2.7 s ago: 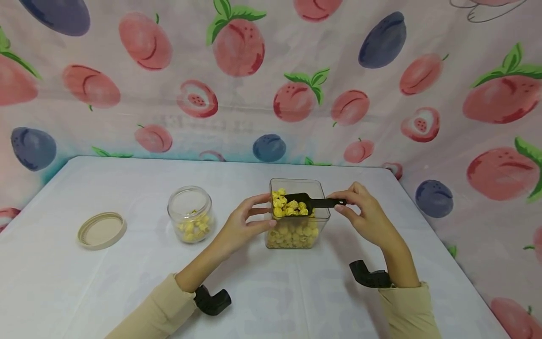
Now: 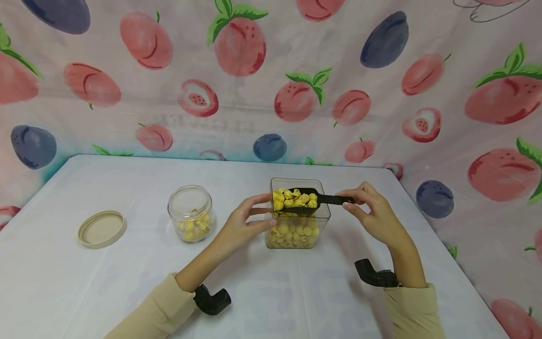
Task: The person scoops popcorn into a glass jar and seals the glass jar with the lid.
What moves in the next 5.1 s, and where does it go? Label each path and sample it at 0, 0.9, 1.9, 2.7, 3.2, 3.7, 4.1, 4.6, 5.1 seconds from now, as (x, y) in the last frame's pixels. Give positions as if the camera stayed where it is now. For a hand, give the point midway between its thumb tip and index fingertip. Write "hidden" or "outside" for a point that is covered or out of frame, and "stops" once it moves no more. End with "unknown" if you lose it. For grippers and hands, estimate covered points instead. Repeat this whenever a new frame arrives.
black plastic scoop: (315, 200) (313, 199) (311, 193) (285, 187) (263, 187) (245, 185) (238, 184) (230, 189) (226, 191)
left hand: (275, 207) (275, 207) (257, 196) (201, 191) (179, 195) (178, 202) (179, 208) stops
right hand: (341, 201) (339, 201) (338, 196) (313, 189) (293, 188) (275, 185) (267, 184) (258, 186) (253, 188)

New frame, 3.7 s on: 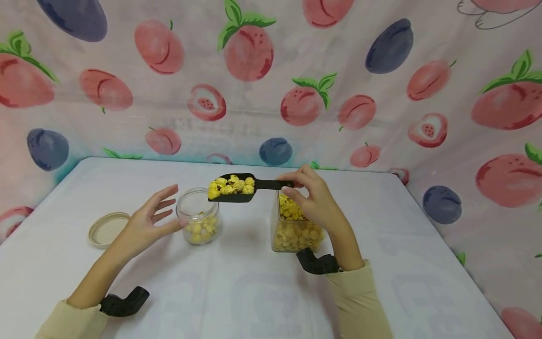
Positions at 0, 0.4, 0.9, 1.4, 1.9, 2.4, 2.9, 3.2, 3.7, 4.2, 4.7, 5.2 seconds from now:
black plastic scoop: (252, 186) (245, 185) (238, 190) (233, 192) (233, 191) (231, 190) (229, 190) (229, 190) (238, 186) (263, 185) (289, 176) (310, 173)
left hand: (186, 203) (187, 209) (187, 209) (188, 209) (187, 209) (188, 209) (187, 210) (187, 210) (187, 208) (187, 208) (185, 206) (197, 195)
right hand: (282, 187) (273, 186) (265, 188) (260, 190) (258, 188) (256, 184) (253, 182) (255, 184) (267, 182) (292, 183) (319, 176) (343, 176)

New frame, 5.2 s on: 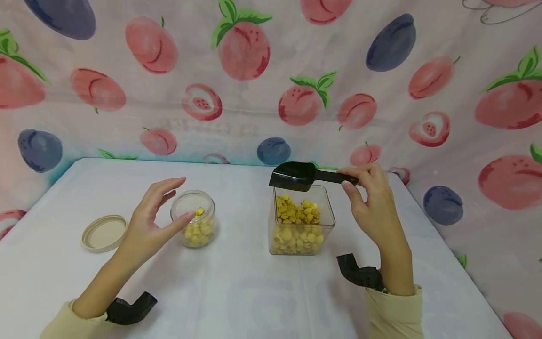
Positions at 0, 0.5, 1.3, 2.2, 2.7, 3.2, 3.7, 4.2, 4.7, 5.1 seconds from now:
black plastic scoop: (308, 175) (320, 181) (328, 187) (331, 184) (333, 190) (328, 195) (323, 197) (318, 200) stops
left hand: (191, 199) (252, 207) (279, 213) stops
right hand: (343, 179) (355, 181) (361, 184) (366, 176) (361, 173) (342, 173) (330, 178) (320, 181) (319, 185) (327, 182)

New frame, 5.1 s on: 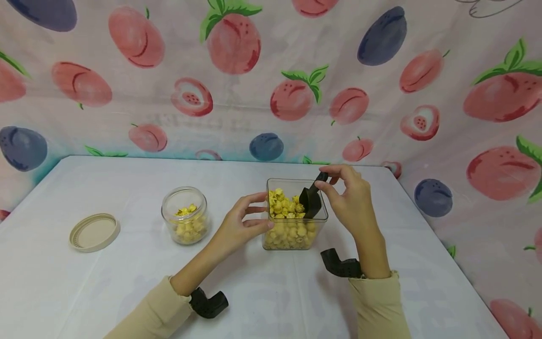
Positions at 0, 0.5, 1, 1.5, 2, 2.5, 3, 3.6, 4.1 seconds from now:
black plastic scoop: (312, 197) (311, 196) (313, 199) (315, 201) (314, 200) (306, 201) (306, 203) (302, 204) (300, 203)
right hand: (320, 177) (332, 175) (340, 187) (337, 194) (338, 197) (331, 196) (329, 199) (323, 201) (320, 199)

